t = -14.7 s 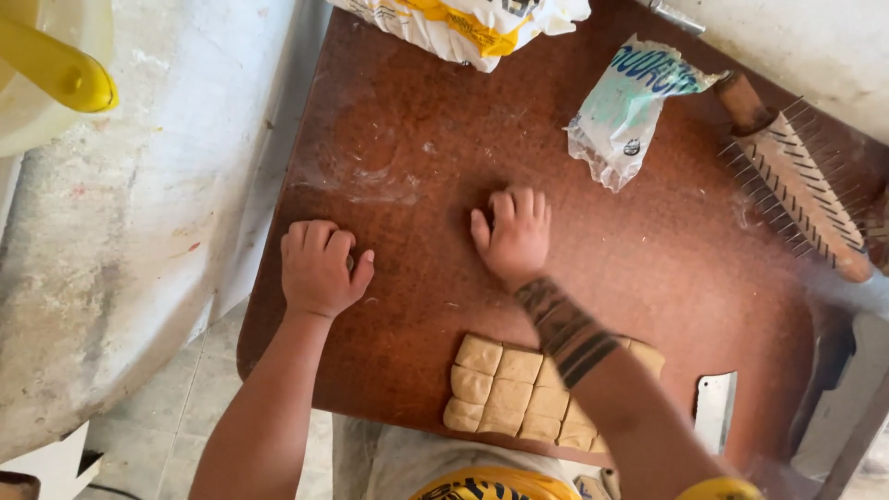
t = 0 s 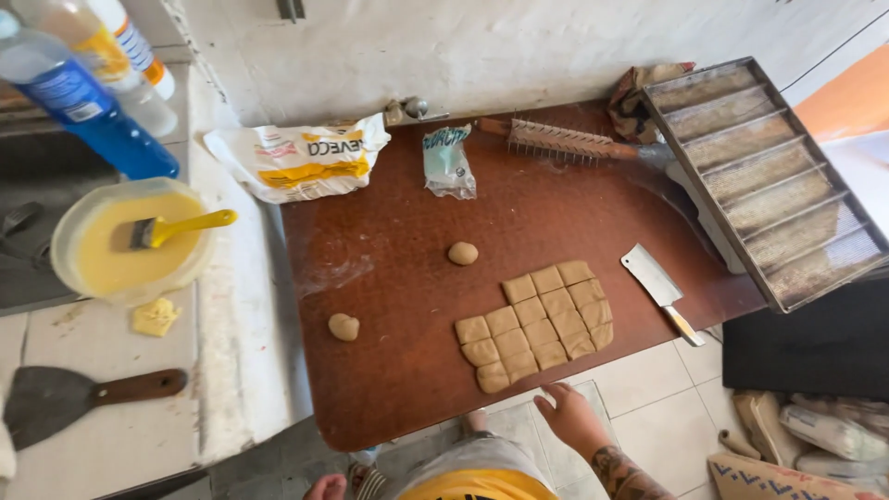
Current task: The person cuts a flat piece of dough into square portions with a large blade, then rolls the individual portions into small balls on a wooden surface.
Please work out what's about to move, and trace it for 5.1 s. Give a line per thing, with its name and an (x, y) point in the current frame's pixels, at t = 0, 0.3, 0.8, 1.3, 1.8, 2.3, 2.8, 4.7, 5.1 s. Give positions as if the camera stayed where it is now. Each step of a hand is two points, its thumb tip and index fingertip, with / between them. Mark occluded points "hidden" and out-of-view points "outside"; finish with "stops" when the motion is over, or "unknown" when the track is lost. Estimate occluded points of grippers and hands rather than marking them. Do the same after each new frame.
left hand: (342, 473)/(343, 475) (373, 465)/(370, 465) unknown
right hand: (537, 397)/(544, 386) (528, 368)/(526, 340) (425, 351)/(409, 321) (434, 386)/(409, 360) (411, 399)/(415, 351) (456, 382)/(462, 338) (477, 373)/(482, 326) unknown

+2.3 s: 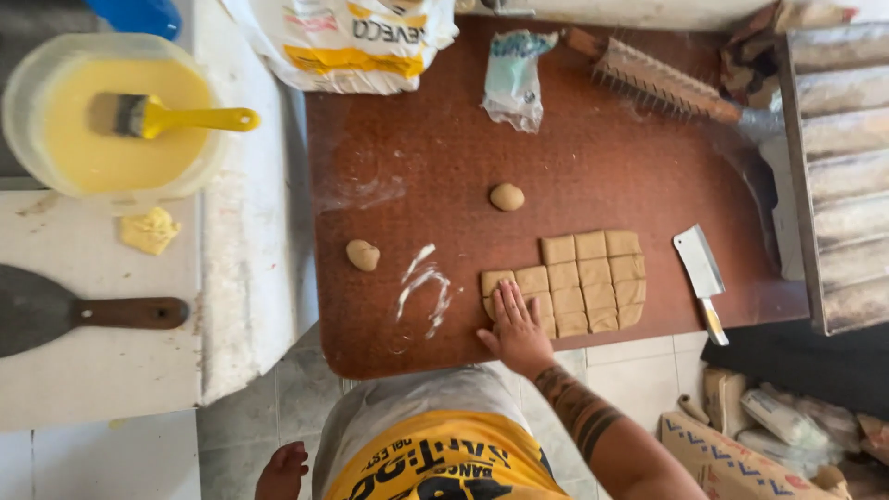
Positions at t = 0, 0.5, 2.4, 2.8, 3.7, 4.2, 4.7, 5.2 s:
left hand: (300, 449)/(303, 451) (346, 434)/(347, 441) unknown
right hand: (478, 337)/(494, 293) (501, 332)/(517, 285) unknown

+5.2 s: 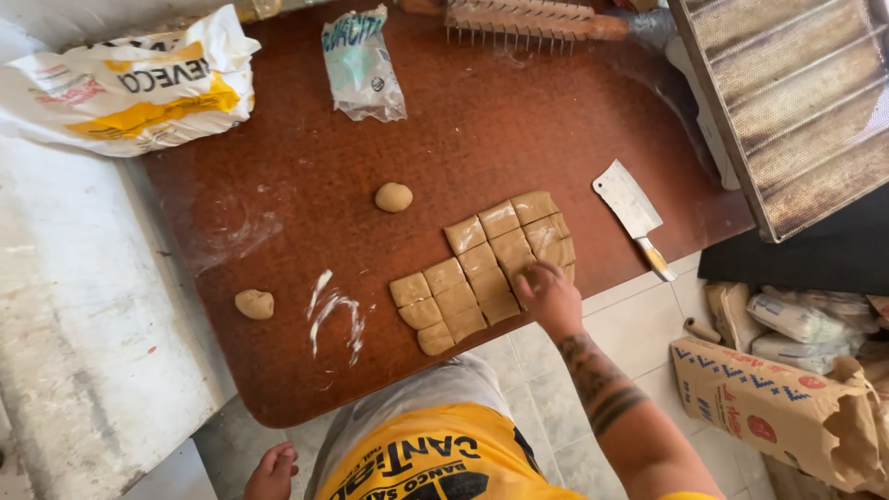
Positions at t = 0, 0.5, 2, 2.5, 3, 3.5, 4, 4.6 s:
small dough ball: (254, 304) (254, 304) (254, 304) (254, 304) (254, 303) (317, 344) hidden hidden
left hand: (288, 445)/(294, 451) (265, 467)/(271, 472) (289, 435)/(295, 439) (305, 442)/(311, 440) (263, 314)/(227, 300) (312, 342)/(298, 340) (315, 337)/(307, 338) (285, 300)/(280, 302)
right hand: (519, 281)/(529, 269) (457, 376)/(450, 338) (510, 273)/(550, 250) (483, 314)/(490, 270) (379, 215)/(379, 187) (315, 311)/(326, 288) (322, 297)/(329, 276) (304, 273)/(305, 262)

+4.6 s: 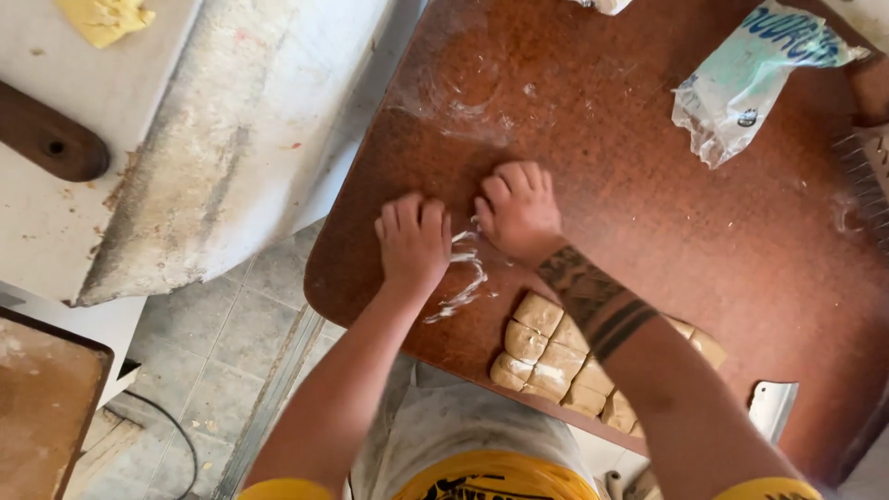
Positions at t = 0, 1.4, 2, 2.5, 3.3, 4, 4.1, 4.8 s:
left hand: (445, 219)/(437, 214) (426, 206)/(412, 215) stops
right hand: (477, 206)/(488, 197) (541, 217)/(557, 206) (561, 224)/(571, 210) (547, 244)/(558, 233) (569, 218)/(582, 211) (556, 224)/(568, 219) (550, 253)/(560, 247) (544, 229)/(555, 216)

